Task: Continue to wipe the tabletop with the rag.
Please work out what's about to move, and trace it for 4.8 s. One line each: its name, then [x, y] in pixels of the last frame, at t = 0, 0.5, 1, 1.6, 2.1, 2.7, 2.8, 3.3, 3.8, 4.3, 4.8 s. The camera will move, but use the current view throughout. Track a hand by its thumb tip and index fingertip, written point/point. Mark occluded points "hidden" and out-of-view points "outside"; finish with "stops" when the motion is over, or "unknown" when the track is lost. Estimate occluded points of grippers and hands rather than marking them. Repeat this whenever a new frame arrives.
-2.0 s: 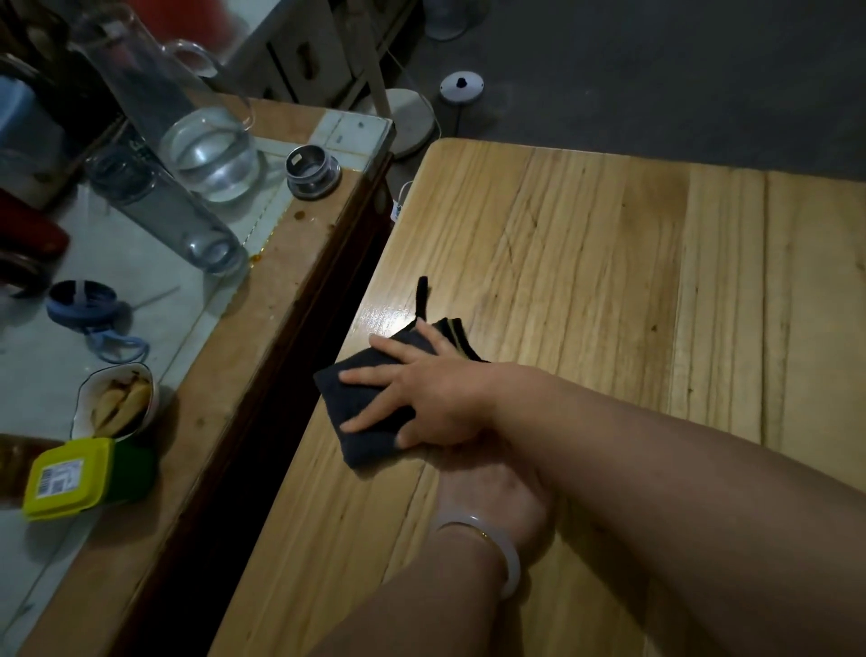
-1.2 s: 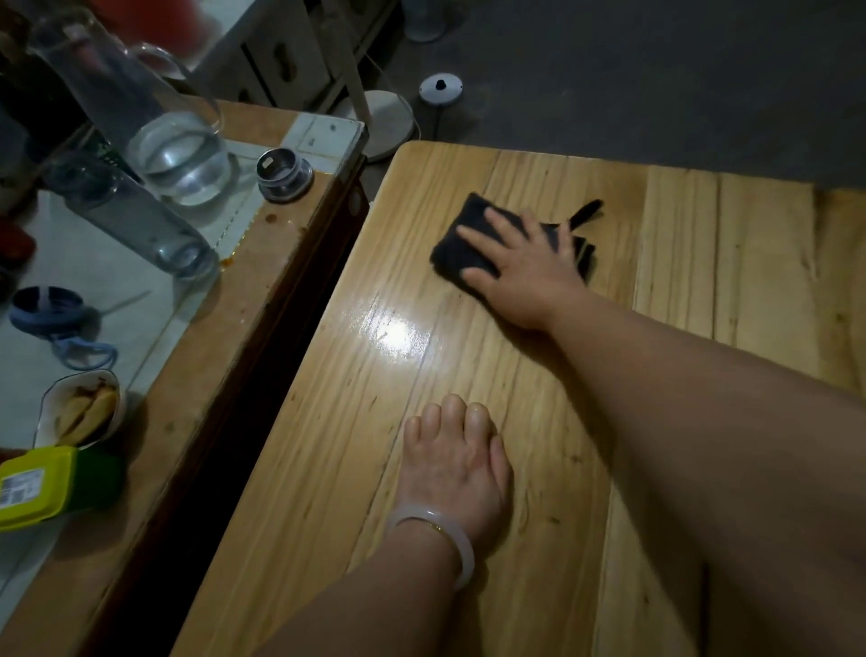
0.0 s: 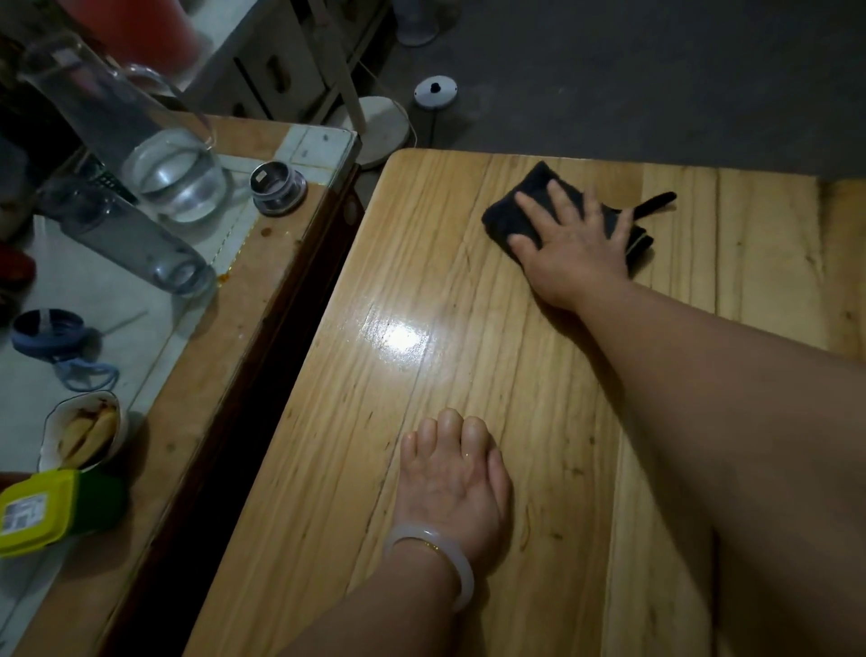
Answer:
dark gray folded rag with loop: [563, 225] [598, 381] [631, 456] [693, 256] [747, 314] [643, 645] [660, 622] [806, 387] outside outside outside
left hand: [488, 451]/[475, 454] [486, 449]/[473, 452] [488, 451]/[475, 451] [488, 450]/[473, 452] [486, 447]/[471, 450] [490, 455]/[475, 453] [490, 454]/[475, 454] [486, 447]/[468, 445] [487, 452]/[465, 449] [737, 460]/[706, 457] [762, 457]/[731, 458]
right hand: [514, 233]/[522, 193] [545, 404]/[538, 347] [586, 498]/[562, 430] [640, 264]/[645, 218] [686, 314]/[707, 263] outside/[571, 629] outside/[591, 596] [754, 401]/[747, 338] [848, 645]/[805, 546] outside outside/[858, 376]

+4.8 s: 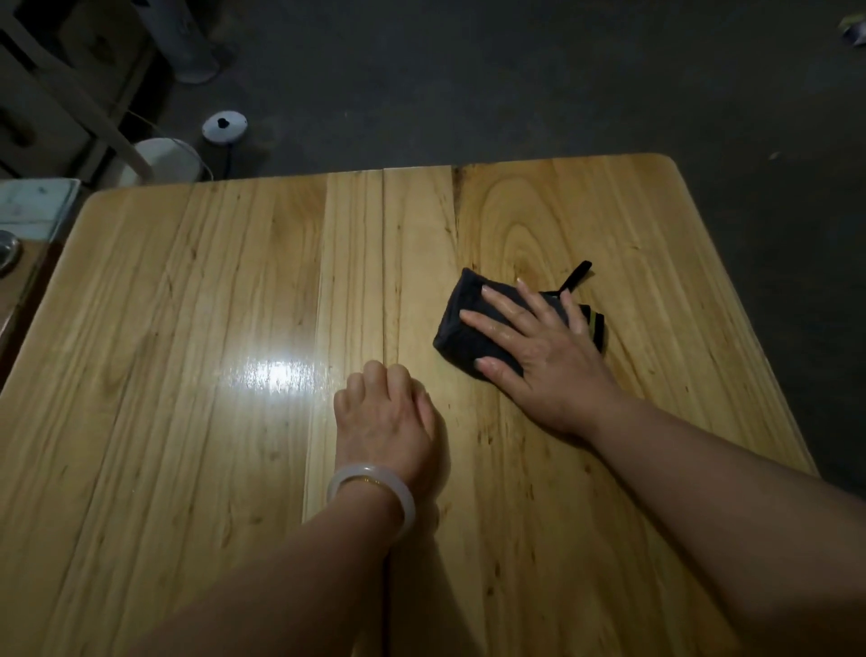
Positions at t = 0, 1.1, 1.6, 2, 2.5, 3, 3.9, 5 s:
dark gray folded rag with loop: [516, 328] [589, 254] [562, 404] [563, 319] [624, 227] [679, 317] [596, 387] [658, 343]
right hand: [481, 355]/[467, 306] [548, 265]/[556, 225] [527, 439]/[508, 384] [531, 346]/[514, 297] [581, 231]/[594, 196] [625, 315]/[651, 274] [605, 395]/[593, 390] [599, 327]/[610, 277]

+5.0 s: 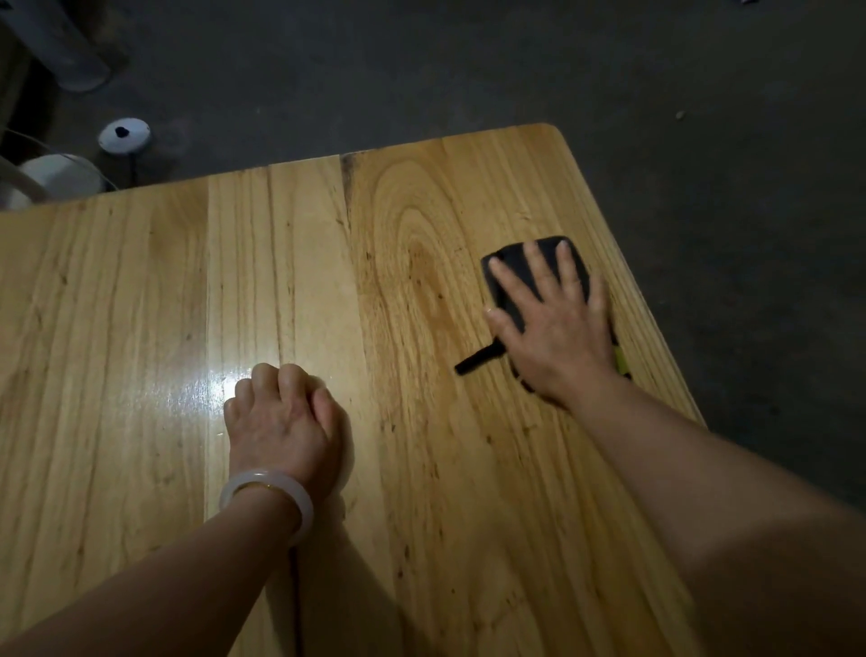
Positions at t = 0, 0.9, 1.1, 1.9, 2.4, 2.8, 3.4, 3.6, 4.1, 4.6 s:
dark gray folded rag with loop: [551, 312] [444, 504] [439, 463] [622, 366] [615, 536] [617, 458] [698, 542] [625, 612] [507, 595] [470, 445]
left hand: [316, 389]/[304, 397] [319, 387]/[308, 394] [324, 405]/[308, 400] [313, 390]/[300, 397] [315, 386]/[301, 396] [311, 386]/[298, 391] [315, 378]/[296, 384] [319, 383]/[294, 389] [345, 601]/[328, 619] [348, 621]/[333, 630]
right hand: [494, 303]/[501, 253] [385, 541]/[358, 483] [383, 501]/[350, 456] [573, 348]/[578, 301] [549, 515]/[558, 452] [568, 479]/[541, 421] [643, 496]/[667, 443] [555, 575]/[580, 508] [465, 644]/[421, 586] [415, 440]/[409, 381]

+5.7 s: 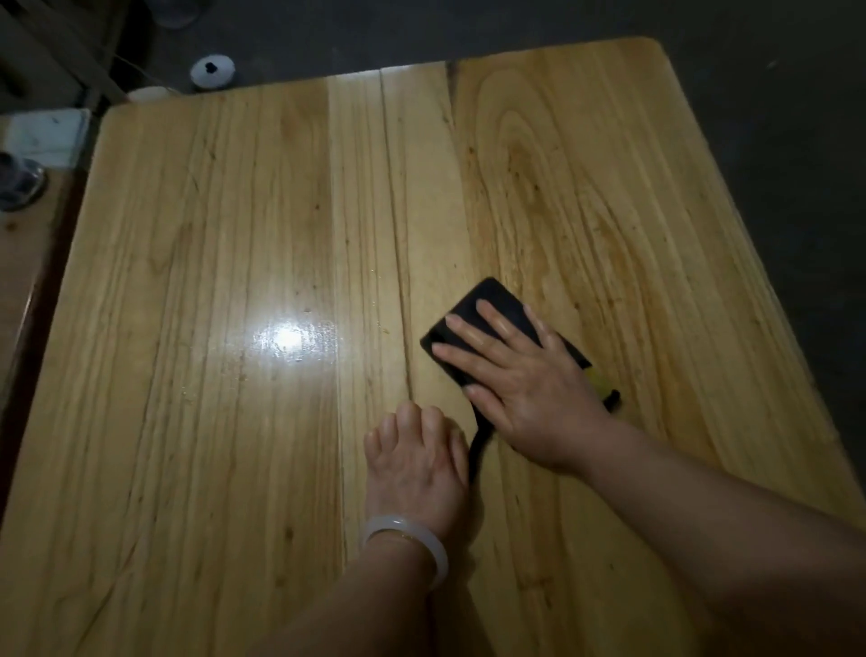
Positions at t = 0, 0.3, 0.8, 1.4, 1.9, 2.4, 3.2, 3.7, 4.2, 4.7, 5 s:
dark gray folded rag with loop: [511, 362] [421, 298] [389, 326] [582, 396] [518, 540] [689, 522] [662, 598] [638, 456] [819, 478] [831, 555] [803, 472]
left hand: [446, 432]/[435, 438] [444, 428]/[431, 435] [438, 425]/[425, 429] stops
right hand: [470, 382]/[442, 339] [381, 316]/[352, 282] [357, 356]/[321, 327] [536, 392]/[536, 339] [457, 549]/[469, 480] [632, 526]/[628, 457] [601, 585]/[604, 513] [587, 467]/[574, 406] [757, 444]/[775, 390] [764, 535]/[762, 471] [743, 470]/[724, 410]

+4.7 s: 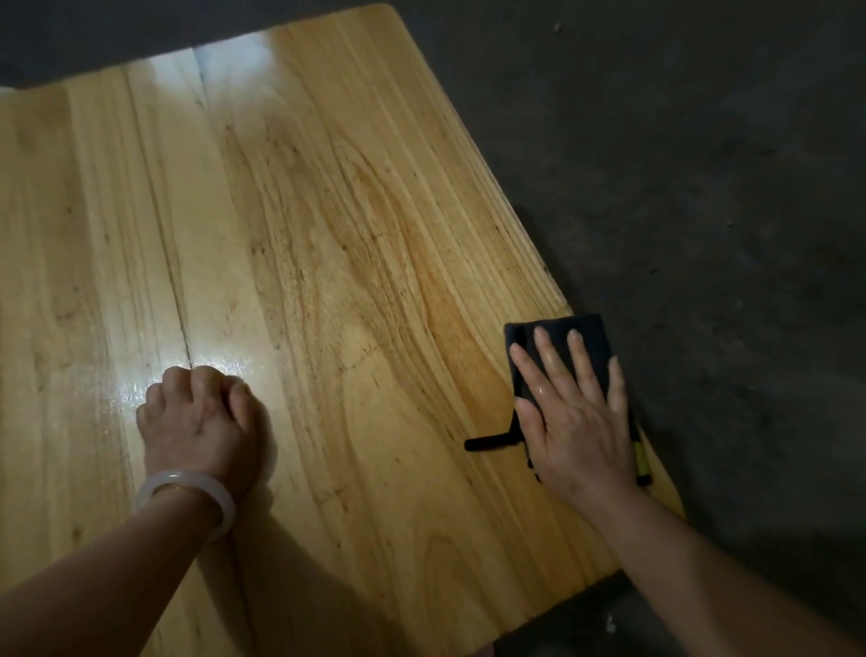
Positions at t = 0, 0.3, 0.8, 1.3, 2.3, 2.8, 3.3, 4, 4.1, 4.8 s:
dark gray folded rag with loop: [571, 396] [546, 338] [562, 331] [626, 461] [287, 625] [205, 526] [157, 431] [84, 655] outside outside
left hand: [236, 387]/[224, 395] [235, 388]/[224, 395] [231, 388]/[214, 393] [239, 378]/[223, 380] [133, 616]/[135, 622] [92, 637]/[95, 647] [55, 654]/outside outside outside outside
right hand: [524, 397]/[520, 347] [504, 350]/[487, 307] [531, 345]/[517, 300] [585, 467]/[574, 412] outside/[217, 605] [168, 580]/[129, 528] [105, 457]/[82, 403] outside outside outside

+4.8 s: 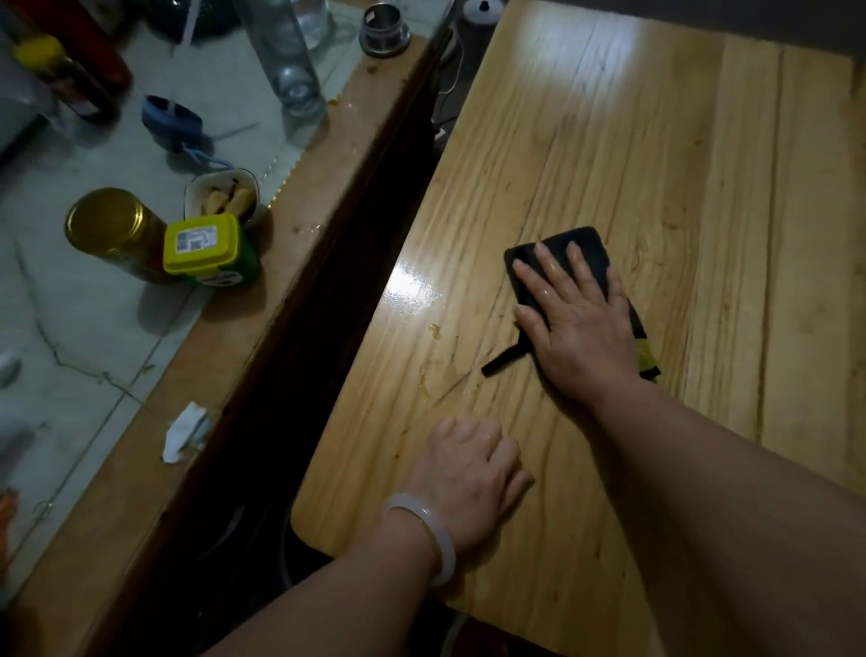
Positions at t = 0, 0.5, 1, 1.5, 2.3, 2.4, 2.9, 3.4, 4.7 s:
dark gray folded rag with loop: [575, 306] [471, 326] [490, 447] [490, 459] [469, 372] [462, 375] [382, 468] [460, 552] [716, 529]
left hand: [525, 463]/[495, 460] [513, 462]/[490, 463] [468, 414]/[468, 380] [463, 457]/[456, 389] [335, 435]/[342, 402] [310, 426]/[312, 406] [268, 450]/[281, 444] [311, 430]/[315, 428] [519, 446]/[503, 464]
right hand: [524, 302]/[523, 256] [428, 351]/[402, 316] [422, 511]/[400, 470] [433, 513]/[409, 473] [415, 375]/[425, 314] [407, 373]/[416, 315] [340, 517]/[309, 469] [431, 621]/[390, 569] [748, 481]/[725, 436]

